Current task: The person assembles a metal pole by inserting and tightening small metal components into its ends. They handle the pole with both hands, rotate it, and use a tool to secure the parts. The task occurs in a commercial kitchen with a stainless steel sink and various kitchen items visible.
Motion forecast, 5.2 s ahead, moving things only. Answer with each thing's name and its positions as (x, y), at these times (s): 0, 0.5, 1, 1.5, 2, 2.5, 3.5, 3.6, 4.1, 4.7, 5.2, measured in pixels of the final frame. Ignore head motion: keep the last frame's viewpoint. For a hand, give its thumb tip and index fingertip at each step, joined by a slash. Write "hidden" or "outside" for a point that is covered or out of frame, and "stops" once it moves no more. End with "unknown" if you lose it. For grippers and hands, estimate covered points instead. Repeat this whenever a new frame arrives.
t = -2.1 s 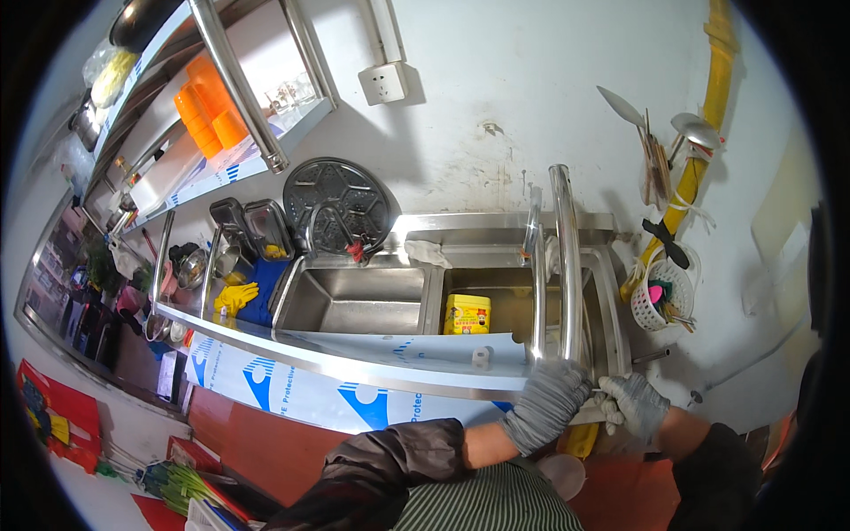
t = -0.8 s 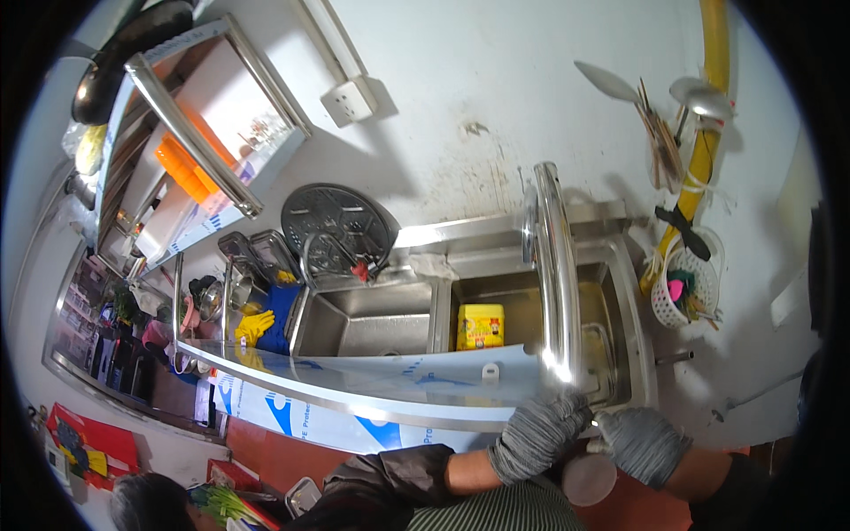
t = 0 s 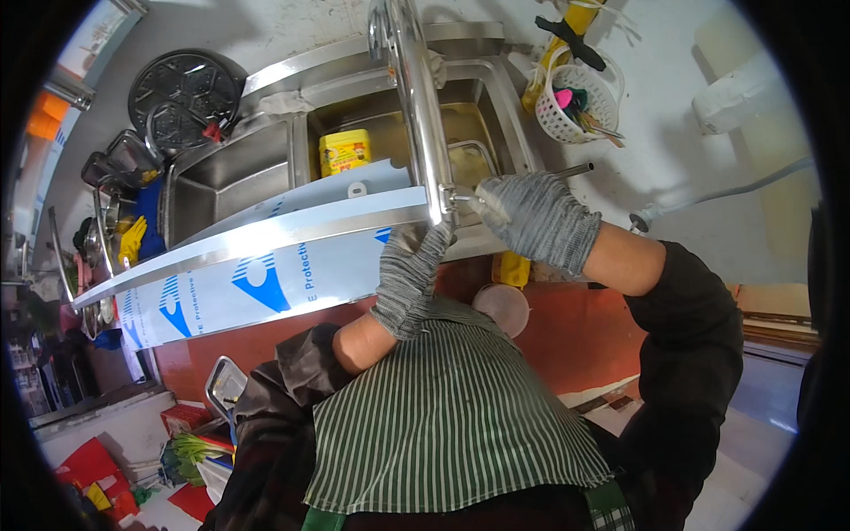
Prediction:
steel shelf with pole legs and protective film: (259, 259) (261, 261) (262, 256) (250, 261) (243, 260) (240, 260) (264, 255) (263, 254) (265, 251) (367, 291) (362, 283)
small metal hex key: (466, 198) (466, 201) (464, 202) (476, 207) (489, 213) (484, 206) (466, 204) (467, 204) (463, 208) hidden hidden
left hand: (444, 231)/(438, 215) (447, 229)/(445, 214) (452, 237)/(440, 228) (464, 216)/(468, 188) (459, 215)/(469, 198) (457, 212)/(470, 194) (452, 232)/(450, 241) (452, 232)/(450, 240) (454, 251)/(452, 251) (445, 208)/(456, 188) (441, 196)/(457, 176)
right hand: (473, 215)/(489, 208) (477, 193)/(482, 223) (469, 203)/(482, 212) (464, 214)/(471, 213) (503, 221)/(493, 180) (491, 216)/(503, 207) (477, 207)/(487, 197) (480, 211)/(489, 200) (476, 229)/(473, 230) (438, 219)/(439, 215) (475, 224)/(476, 214)

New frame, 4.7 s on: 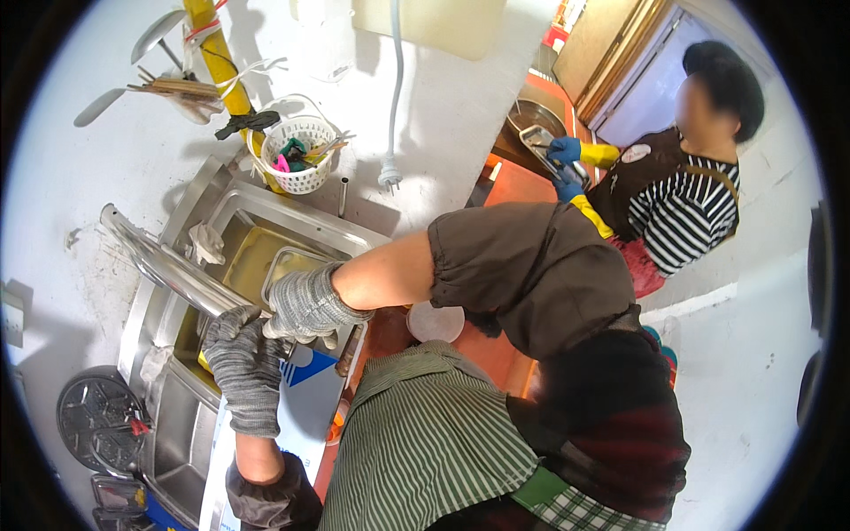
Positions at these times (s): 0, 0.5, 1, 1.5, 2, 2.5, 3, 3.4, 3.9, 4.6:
steel shelf with pole legs and protective film: (295, 431) (289, 429) (291, 422) (288, 425) (221, 518) outside (241, 513) (242, 514) (242, 511) (236, 516)
small metal hex key: hidden hidden hidden hidden hidden hidden (300, 246) (305, 279) hidden hidden
left hand: (274, 335)/(264, 318) (267, 330)/(260, 309) (276, 321)/(261, 305) (272, 319)/(262, 306) (287, 343)/(274, 327) (281, 353)/(275, 347) (296, 302)/(288, 298) (294, 304)/(287, 304) (293, 305)/(286, 306) (292, 316)/(284, 316)
right hand: (282, 344)/(284, 339) (305, 319)/(300, 312) (281, 324)/(286, 318) (290, 301)/(292, 289) (301, 332)/(307, 318) (329, 341)/(309, 328) (321, 277)/(326, 263) (305, 286)/(310, 273) (317, 261)/(304, 257) (297, 289)/(325, 297)

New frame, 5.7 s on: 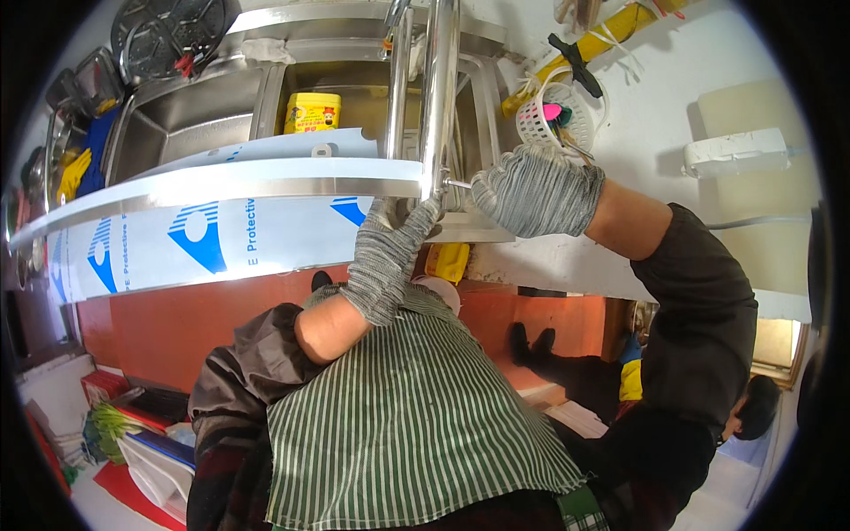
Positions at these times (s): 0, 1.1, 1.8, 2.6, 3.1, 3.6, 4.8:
steel shelf with pole legs and protective film: (206, 212) (206, 208) (213, 212) (205, 210) (191, 206) (182, 220) (52, 250)
small metal hex key: (460, 185) (459, 186) (458, 189) (475, 176) hidden hidden hidden
left hand: (431, 205)/(422, 184) (431, 206)/(427, 192) (435, 212)/(432, 195) (427, 204)/(424, 194) (315, 176)/(330, 175) (232, 232)/(245, 212) (186, 329)/(196, 327)
right hand: (497, 200)/(504, 191) (474, 203)/(482, 194) (460, 193)/(483, 198) (476, 177)/(482, 170) (451, 75)/(437, 91) (447, 127)/(451, 134) (293, 306)/(300, 290)

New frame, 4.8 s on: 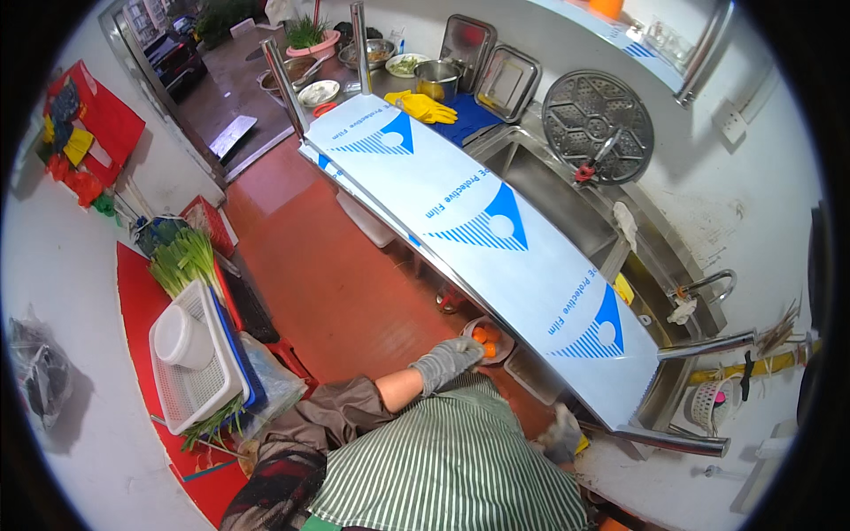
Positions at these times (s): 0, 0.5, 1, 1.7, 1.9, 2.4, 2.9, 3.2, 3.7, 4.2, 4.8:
steel shelf with pole legs and protective film: (491, 239) (491, 239) (491, 239) (491, 239) (491, 239) (491, 239) (491, 239) (491, 239) (491, 239) (491, 239) (456, 242)
left hand: (484, 352)/(484, 357) (377, 284)/(385, 298) (278, 255)/(282, 253) (245, 146)/(245, 148) (263, 135)/(264, 138) (277, 105)/(283, 114) (274, 98)/(282, 109) (278, 103)/(286, 109) (289, 112)/(295, 118) (337, 80)/(355, 76) (390, 95)/(404, 96)
right hand: (562, 409)/(566, 403) (353, 265)/(352, 261) (253, 229)/(242, 218) (246, 138)/(252, 147) (261, 135)/(267, 143) (291, 134)/(292, 140) (280, 134)/(283, 134) (272, 144)/(275, 142) (280, 149)/(284, 153) (287, 115)/(299, 124) (292, 159)/(296, 165)

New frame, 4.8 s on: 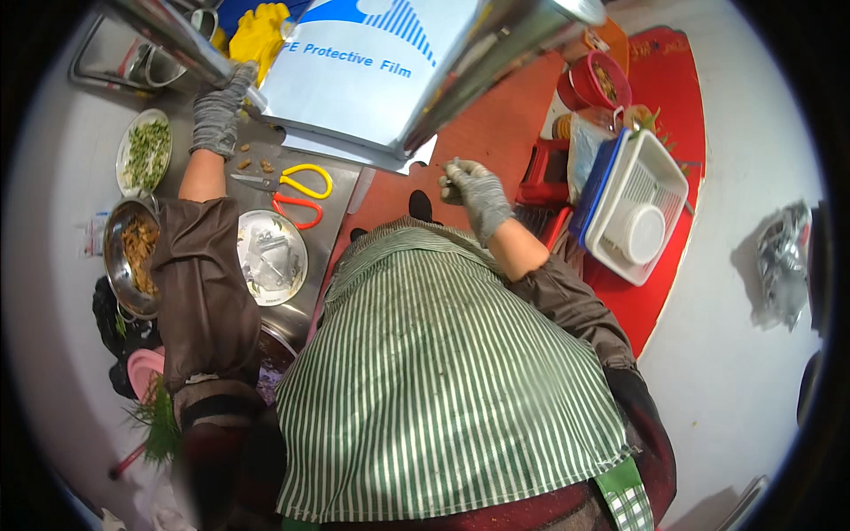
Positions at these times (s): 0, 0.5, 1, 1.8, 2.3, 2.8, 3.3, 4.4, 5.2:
steel shelf with pole legs and protective film: (379, 27) outside outside outside outside outside outside outside outside
small metal hex key: (442, 165) (466, 139) hidden hidden hidden hidden hidden hidden (627, 112)
left hand: (252, 69)/(240, 66) (264, 61)/(246, 58) (296, 48)/(272, 44) (386, 57)/(355, 22) (487, 100)/(477, 55) (613, 152)/(627, 104) (638, 200)/(647, 155) (466, 165)/(459, 151) (410, 160)/(410, 148)
right hand: (449, 163)/(444, 163) (487, 133)/(477, 126) (568, 105)/(549, 100) (568, 119)/(566, 125) (516, 139)/(509, 145) (551, 189)/(543, 192) (550, 198)/(540, 200) (542, 222)/(529, 222) (630, 138)/(611, 129)

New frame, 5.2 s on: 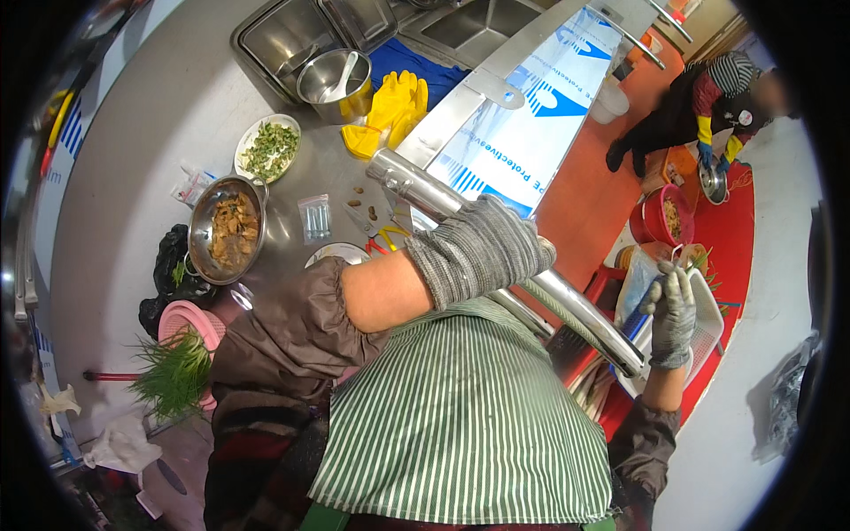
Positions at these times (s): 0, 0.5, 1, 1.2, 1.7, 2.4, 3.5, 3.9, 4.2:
steel shelf with pole legs and protective film: (531, 106) (551, 117) (579, 114) (579, 114) (549, 112) (549, 111) (557, 103) stops
small metal hex key: (676, 255) (578, 246) (555, 314) (552, 310) (369, 193) (386, 184) (376, 189) (373, 190) (377, 179)
left hand: (516, 259)/(517, 250) (492, 272)/(515, 232) (545, 323)/(551, 276) (533, 323)/(534, 298) (350, 219)/(345, 197) (378, 202)/(363, 193) (358, 215)/(348, 191) (364, 208)/(348, 194) (388, 196)/(365, 184)
right hand: (673, 277)/(661, 268) (584, 262)/(567, 254) (552, 319)/(533, 286) (539, 332)/(516, 293) (494, 276)/(485, 223) (489, 273)/(476, 233) (378, 199)/(374, 178) (393, 188)/(371, 153) (425, 176)/(393, 150)

